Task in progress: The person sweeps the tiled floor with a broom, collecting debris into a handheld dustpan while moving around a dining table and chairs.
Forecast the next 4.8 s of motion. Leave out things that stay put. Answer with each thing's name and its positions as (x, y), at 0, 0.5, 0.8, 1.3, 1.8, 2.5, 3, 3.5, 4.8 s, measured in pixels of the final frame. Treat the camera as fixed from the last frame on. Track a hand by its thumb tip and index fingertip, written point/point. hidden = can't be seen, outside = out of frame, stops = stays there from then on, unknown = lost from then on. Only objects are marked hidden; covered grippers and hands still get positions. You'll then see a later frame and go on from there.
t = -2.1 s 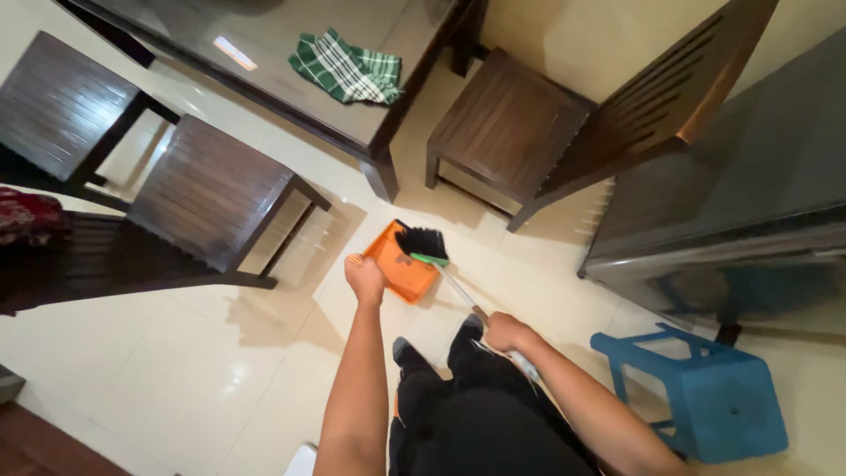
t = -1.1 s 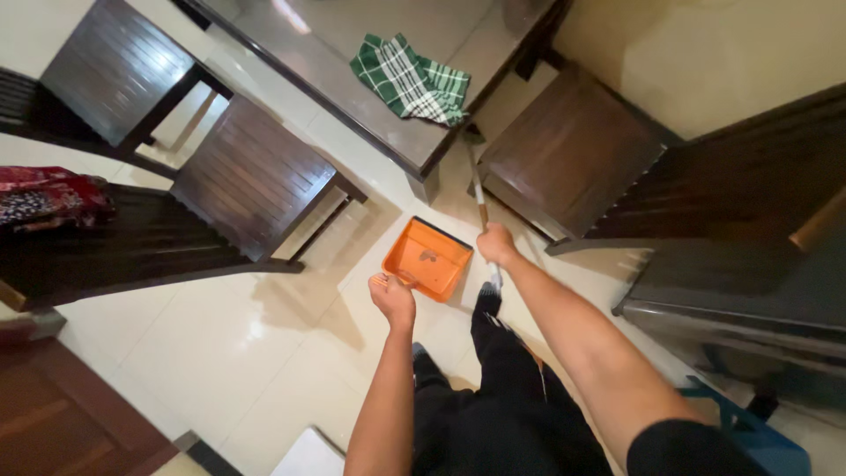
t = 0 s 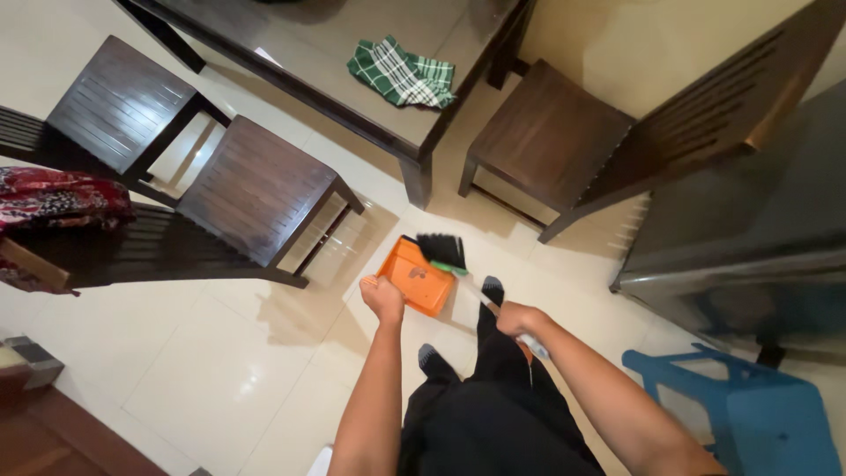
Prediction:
orange long-handled dustpan: (418, 278) (414, 294) (419, 292) (399, 266) (350, 243) (307, 203) (330, 233) (363, 306) (328, 358)
broom with green head and black bristles: (476, 291) (498, 279) (485, 277) (441, 256) (400, 191) (393, 175) (378, 230) (407, 309) (386, 367)
left hand: (382, 280)/(380, 280) (377, 286)/(375, 289) (377, 286)/(374, 288) (354, 262)/(352, 266) (325, 261)/(320, 262) (297, 231)/(295, 237) (296, 250)/(294, 251) (317, 301)/(315, 305) (287, 348)/(284, 353)
right hand: (504, 323)/(505, 319) (517, 327)/(515, 328) (505, 327)/(502, 330) (474, 297)/(472, 300) (411, 224)/(408, 224) (386, 197)/(394, 192) (395, 272)/(400, 274) (447, 348)/(451, 348) (424, 412)/(420, 404)

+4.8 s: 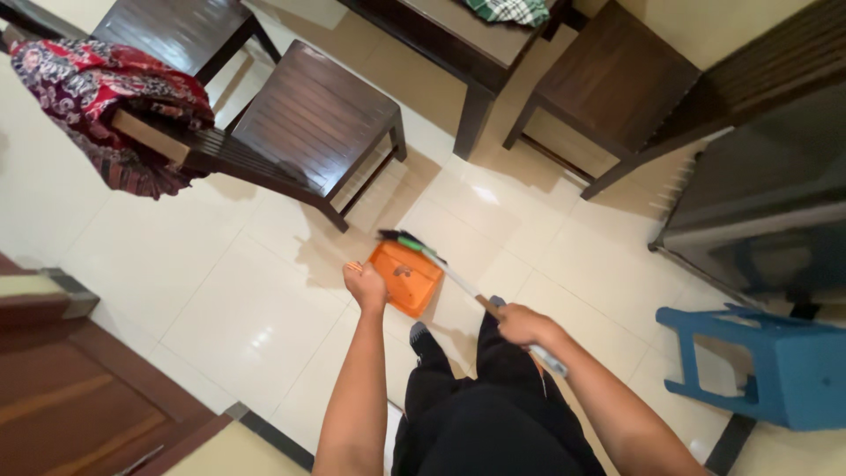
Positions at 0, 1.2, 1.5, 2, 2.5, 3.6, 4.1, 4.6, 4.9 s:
orange long-handled dustpan: (406, 276) (392, 271) (401, 270) (434, 222) (440, 174) (395, 122) (422, 180) (417, 200) (424, 206)
broom with green head and black bristles: (465, 286) (428, 317) (465, 283) (527, 218) (479, 159) (435, 105) (458, 191) (473, 156) (472, 192)
left hand: (366, 264)/(363, 269) (349, 259)/(347, 256) (361, 240)/(354, 237) (391, 216)/(390, 210) (407, 180)/(405, 182) (413, 123)/(408, 138) (407, 159)/(405, 175) (390, 204)/(389, 210) (383, 216)/(382, 222)
right hand: (507, 327)/(499, 322) (467, 349)/(465, 352) (506, 331)/(505, 334) (549, 273)/(546, 276) (501, 206)/(499, 211) (451, 136)/(453, 130) (492, 218)/(495, 224) (499, 198)/(501, 202) (497, 230)/(497, 229)

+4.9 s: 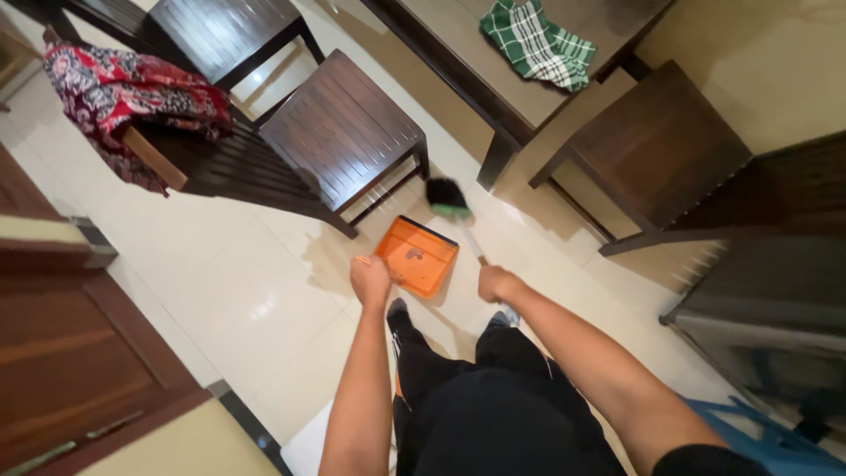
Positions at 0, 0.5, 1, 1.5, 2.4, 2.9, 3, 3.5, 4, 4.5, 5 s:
orange long-handled dustpan: (416, 257) (428, 270) (417, 289) (397, 297) (393, 287) (403, 290) (411, 282) (421, 279) (430, 274) (438, 284) (448, 288)
broom with green head and black bristles: (473, 245) (500, 283) (561, 277) (473, 322) (491, 264) (461, 297) (457, 305) (529, 275) (588, 284) (572, 274) (518, 334)
left hand: (374, 260)/(372, 264) (372, 269)/(369, 268) (362, 269)/(355, 267) (345, 282)/(342, 278) (332, 277)/(335, 282) (343, 277)/(345, 283) (349, 275)/(349, 280) (363, 270)/(361, 274) (387, 256)/(385, 257) (394, 269)/(393, 268) (414, 252)/(411, 252)
right hand: (490, 290)/(492, 287) (547, 323)/(539, 323) (577, 326)/(576, 330) (492, 366)/(494, 358) (500, 316)/(501, 315) (499, 326)/(500, 326) (504, 328)/(505, 332) (571, 327)/(569, 325) (587, 332)/(585, 336) (557, 317)/(561, 316) (523, 398)/(524, 395)

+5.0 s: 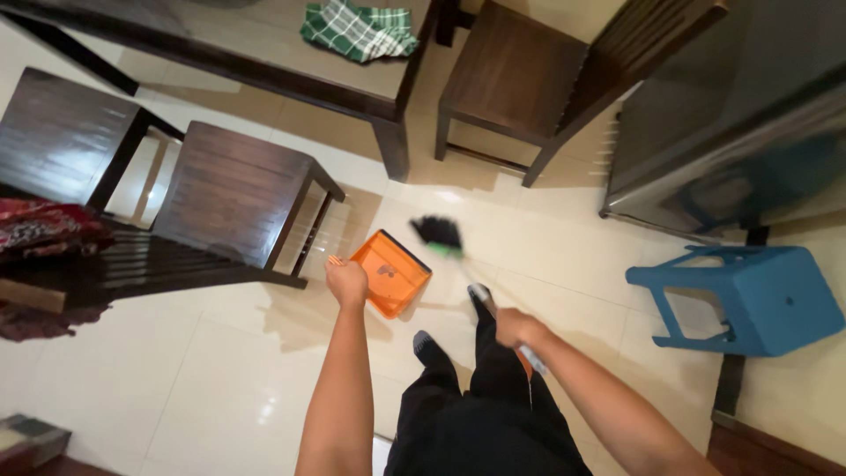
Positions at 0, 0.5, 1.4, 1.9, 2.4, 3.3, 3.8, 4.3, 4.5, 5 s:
orange long-handled dustpan: (390, 274) (406, 261) (452, 226) (463, 219) (474, 188) (445, 192) (397, 205) (343, 231) (332, 241) (342, 245)
broom with green head and black bristles: (473, 282) (498, 270) (495, 265) (540, 217) (531, 182) (494, 212) (451, 217) (385, 193) (370, 169) (388, 184)
left hand: (341, 257)/(340, 260) (357, 237)/(359, 238) (404, 197)/(402, 203) (397, 201)/(399, 207) (417, 190)/(417, 196) (396, 172)/(394, 178) (351, 189)/(351, 197) (305, 230)/(307, 236) (298, 248)/(297, 255) (311, 257)/(312, 264)
right hand: (505, 333)/(506, 331) (534, 330)/(528, 326) (543, 299)/(536, 304) (578, 262)/(569, 258) (541, 220)/(541, 216) (525, 258)/(519, 256) (484, 257)/(483, 261) (427, 232)/(426, 229) (403, 208)/(403, 204) (424, 213)/(425, 211)

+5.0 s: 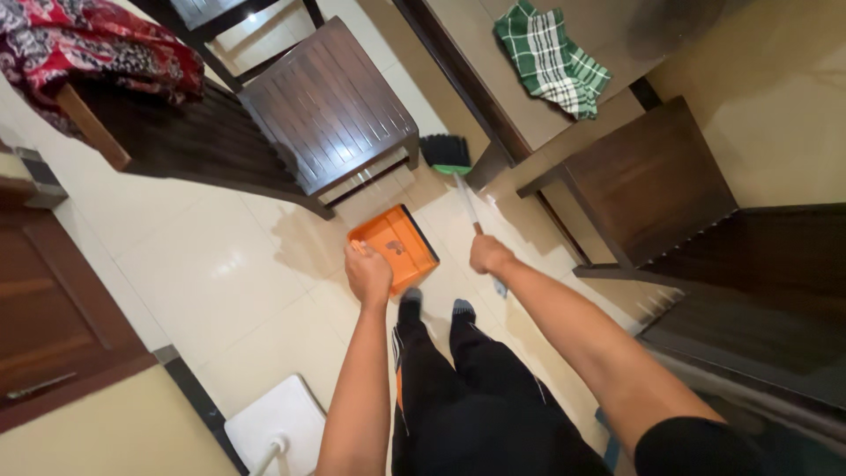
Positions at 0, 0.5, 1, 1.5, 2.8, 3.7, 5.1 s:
orange long-handled dustpan: (397, 249) (373, 321) (302, 415) (294, 447) (289, 462) (282, 451) (254, 420)
broom with green head and black bristles: (469, 208) (425, 309) (431, 314) (397, 362) (402, 369) (303, 339) (226, 317)
left hand: (364, 241)/(360, 245) (316, 315)/(317, 317) (248, 428)/(253, 427) outside/(240, 474) outside outside outside
right hand: (481, 257)/(484, 253) (468, 343)/(470, 339) (471, 356)/(474, 353) (431, 400)/(438, 392) (444, 405)/(446, 400) (356, 358)/(362, 353) (282, 301)/(287, 298)

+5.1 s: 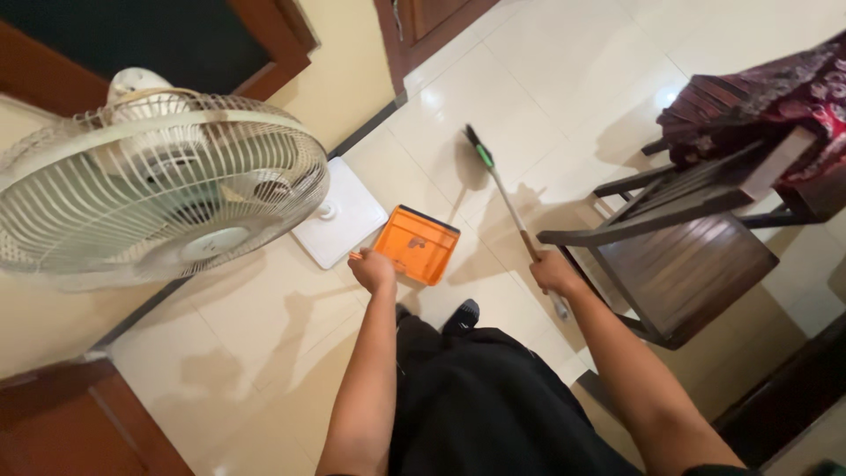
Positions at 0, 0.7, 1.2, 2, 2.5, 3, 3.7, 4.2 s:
orange long-handled dustpan: (418, 245) (397, 250) (424, 255) (444, 268) (444, 271) (441, 274) (441, 292) (450, 305)
broom with green head and black bristles: (512, 212) (463, 190) (436, 159) (494, 229) (492, 181) (451, 147) (509, 272) (546, 225)
left hand: (360, 248)/(359, 254) (360, 264)/(364, 271) (400, 291)/(403, 295) (408, 304)/(410, 307) (403, 317)/(404, 320) (409, 319)/(410, 323) (395, 316)/(395, 321) (389, 319)/(388, 321)
right hand: (535, 266)/(532, 266) (482, 227)/(488, 232) (465, 179)/(472, 181) (543, 214)/(528, 214) (551, 167)/(546, 168) (492, 174)/(492, 170) (571, 278)/(568, 275) (597, 272)/(593, 271)

